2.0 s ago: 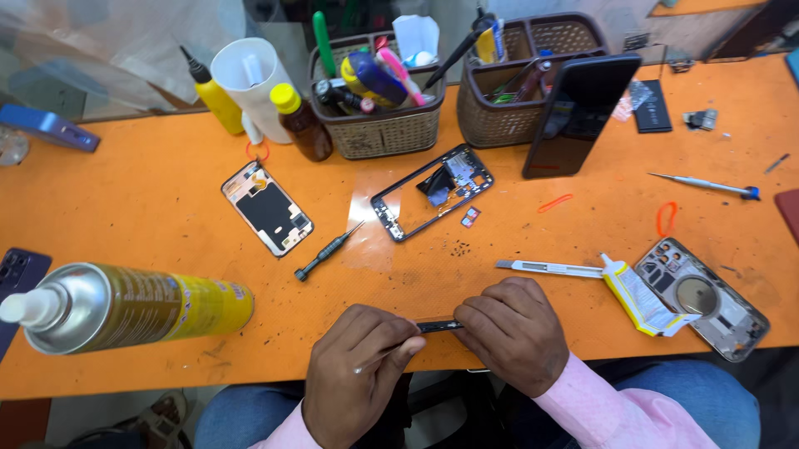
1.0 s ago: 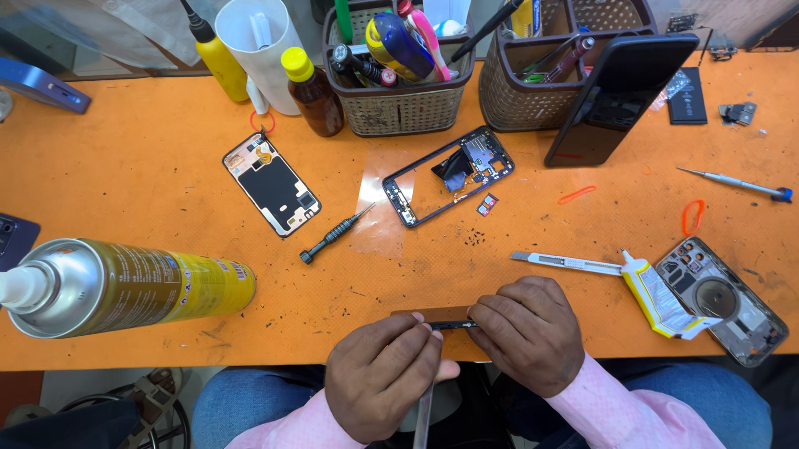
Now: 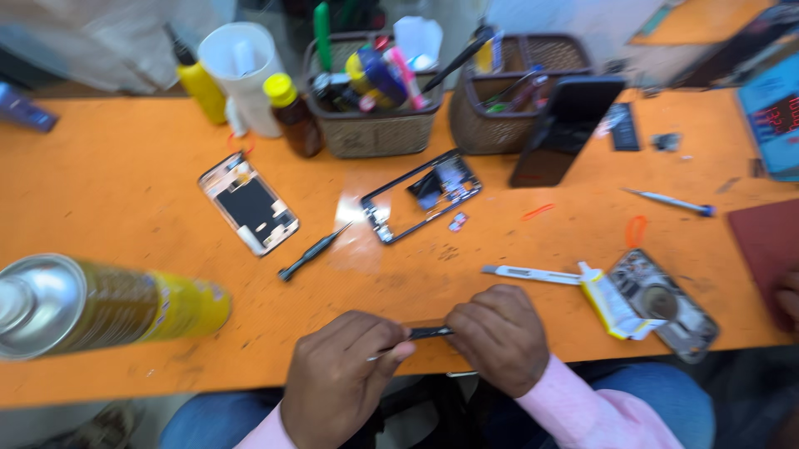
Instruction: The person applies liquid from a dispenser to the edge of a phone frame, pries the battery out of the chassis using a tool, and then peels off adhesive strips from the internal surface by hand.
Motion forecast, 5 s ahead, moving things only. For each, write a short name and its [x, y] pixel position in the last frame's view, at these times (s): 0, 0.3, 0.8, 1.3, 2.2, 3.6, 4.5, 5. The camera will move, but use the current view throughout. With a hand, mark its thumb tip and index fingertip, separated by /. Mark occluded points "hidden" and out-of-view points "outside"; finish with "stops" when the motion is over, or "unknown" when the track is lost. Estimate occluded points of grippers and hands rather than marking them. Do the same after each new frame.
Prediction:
black phone chassis: [424, 333] [424, 327] [424, 326] [426, 327] [418, 324] [444, 312] [451, 325] [450, 327]
flat metal pry tool: [378, 355] [378, 348] [368, 364] [378, 339] [366, 355] hidden [396, 355] [400, 366]
left hand: [412, 347]/[395, 340] [407, 338]/[392, 337] [406, 340]/[394, 332] [405, 332]/[397, 328] [405, 336]/[390, 335] [411, 334]/[402, 322] [430, 338]/[413, 335] [433, 347]/[413, 340]
right hand: [450, 334]/[452, 316] [447, 329]/[454, 313] [452, 329]/[456, 314] [451, 330]/[457, 315] [431, 342]/[446, 312] [728, 269]/[715, 260] [498, 392]/[515, 367] [499, 388]/[511, 359]

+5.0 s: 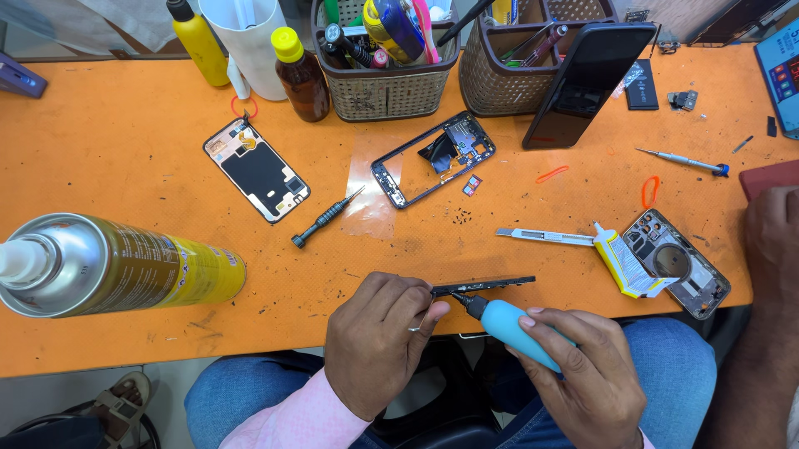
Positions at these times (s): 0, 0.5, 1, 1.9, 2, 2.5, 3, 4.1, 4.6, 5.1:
light blue dispenser bottle: [517, 329] [513, 328] [525, 331] [551, 343] [587, 339] [565, 187] [551, 186] stops
right hand: [512, 347]/[527, 318] [524, 359]/[520, 322] [532, 357]/[533, 323] [550, 359]/[576, 338] [574, 353]/[614, 330] [557, 206]/[571, 169] [542, 213]/[575, 163] [445, 308]/[469, 283] [454, 299]/[468, 284] [455, 299]/[468, 286]

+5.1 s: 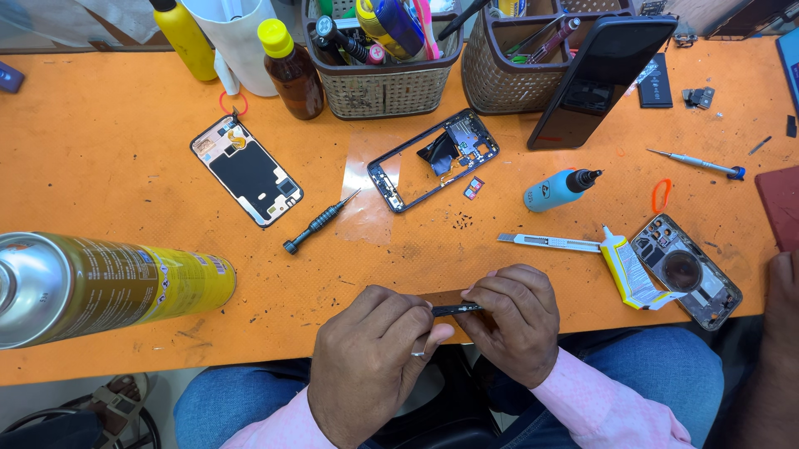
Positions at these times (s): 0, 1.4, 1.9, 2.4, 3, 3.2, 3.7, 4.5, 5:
black phone chassis: [454, 308] [453, 310] [454, 310] [454, 311] [454, 312] [454, 311] [454, 312] [450, 305] [444, 288]
flat metal pry tool: [419, 348] [418, 343] [418, 340] [418, 339] [417, 334] [417, 332] [418, 329] [400, 375] [349, 363]
left hand: [454, 332]/[427, 323] [453, 330]/[426, 326] [452, 329]/[426, 327] [451, 329]/[426, 326] [450, 329]/[425, 325] [450, 328]/[424, 326] [451, 327]/[423, 323] [418, 358]/[430, 324] [394, 335]/[398, 324]

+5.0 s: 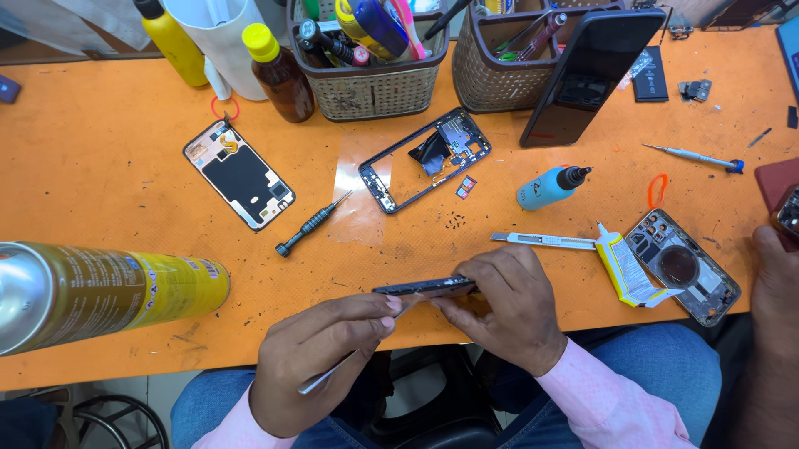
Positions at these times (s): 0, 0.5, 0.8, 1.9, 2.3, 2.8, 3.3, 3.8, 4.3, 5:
black phone chassis: [437, 287] [436, 279] [436, 280] [451, 291] [456, 291] [456, 301] [456, 288] [427, 281] [436, 267] [431, 265]
flat metal pry tool: [340, 363] [412, 344] [417, 339] [473, 347] [453, 327] [443, 330] [447, 286] [301, 259] [427, 333] [445, 304]
silver phone battery: hidden [420, 287] [454, 286] hidden hidden hidden hidden hidden [413, 276] hidden
left hand: [385, 335]/[388, 324] [420, 330]/[426, 313] [426, 323]/[432, 306] [451, 331]/[455, 311] [453, 334]/[442, 306] [463, 317]/[447, 311] [455, 301]/[434, 311] [321, 260]/[326, 259] [422, 327]/[424, 311] [443, 308]/[449, 287]
right hand: [439, 300]/[461, 272] [441, 299]/[456, 258] [438, 300]/[455, 257] [457, 298]/[464, 276] [449, 306]/[458, 278] [453, 305]/[462, 285] [460, 300]/[464, 298] [458, 290]/[453, 269] [458, 283]/[454, 260] [455, 288]/[456, 261]

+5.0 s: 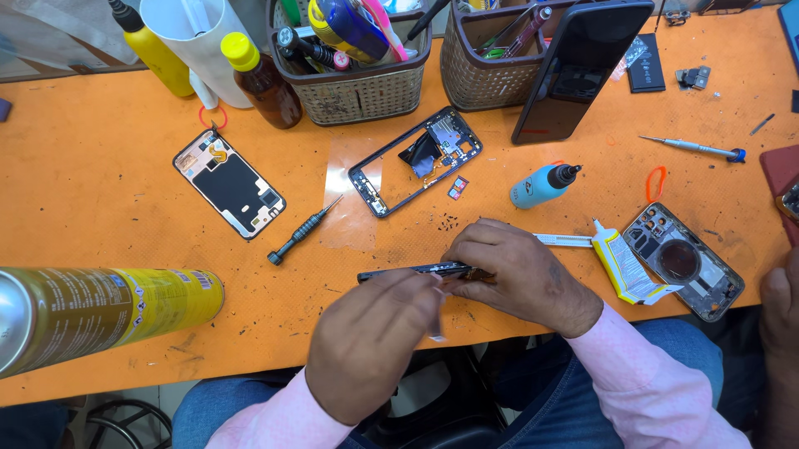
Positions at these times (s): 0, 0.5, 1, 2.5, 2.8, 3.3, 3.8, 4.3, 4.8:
black phone chassis: [424, 271] [440, 281] [444, 288] [420, 328] [439, 299] [433, 275] [418, 277] [412, 273] [378, 260]
flat metal pry tool: [437, 312] [413, 251] [432, 261] [279, 270] stops
silver phone battery: hidden hidden hidden hidden hidden hidden [449, 286] [456, 272] [478, 259]
left hand: [433, 317]/[438, 296] [428, 273]/[416, 265] [436, 282]/[422, 267] [415, 362]/[438, 265] [431, 349]/[450, 275] [441, 323]/[433, 250] [433, 315]/[432, 250] [415, 302]/[426, 249] [368, 284]/[398, 228]
right hand: [449, 293]/[449, 266] [436, 300]/[456, 266] [438, 302]/[458, 291] [464, 324]/[467, 328] [469, 305]/[464, 303] [441, 291]/[439, 239] [463, 268]/[457, 267] [497, 238]/[457, 246] [488, 242]/[470, 233]

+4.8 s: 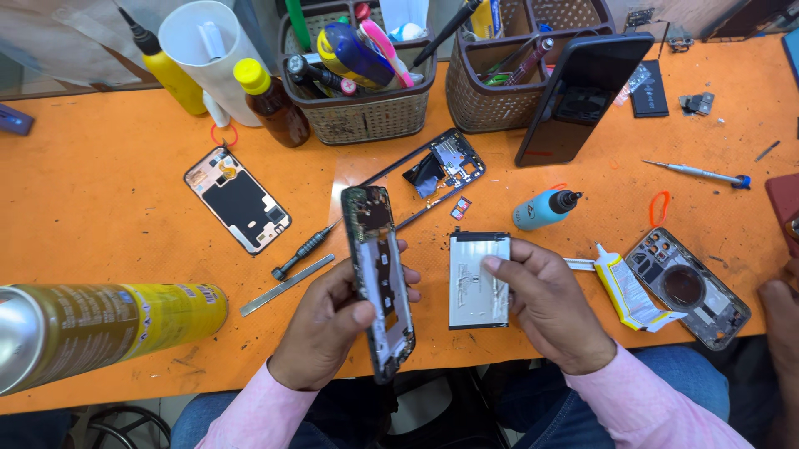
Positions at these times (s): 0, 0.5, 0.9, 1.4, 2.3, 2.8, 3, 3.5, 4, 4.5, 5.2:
black phone chassis: [378, 282] [314, 276] [199, 271] [259, 275] [425, 294] [437, 285] [450, 286] [451, 288] [438, 281] [430, 313] [429, 315]
silver phone battery: [479, 281] [465, 294] [375, 244] [353, 225] [311, 189] stops
left hand: [366, 308]/[399, 249] [258, 301]/[349, 235] [129, 318]/[256, 212] [179, 296]/[308, 239] [372, 281]/[424, 284] [412, 326]/[413, 271] [427, 354]/[421, 278] [442, 370]/[404, 269] [406, 340]/[377, 256] [400, 356]/[398, 275] [368, 366]/[364, 282]
right hand: [490, 264]/[471, 255] [468, 285]/[455, 264] [401, 241]/[387, 217] [324, 185]/[309, 191] [468, 288]/[449, 276] [467, 305]/[459, 276] [458, 312]/[460, 268] [458, 317]/[463, 272] [506, 276]/[495, 258] [505, 297]/[513, 260] [477, 336]/[482, 274]

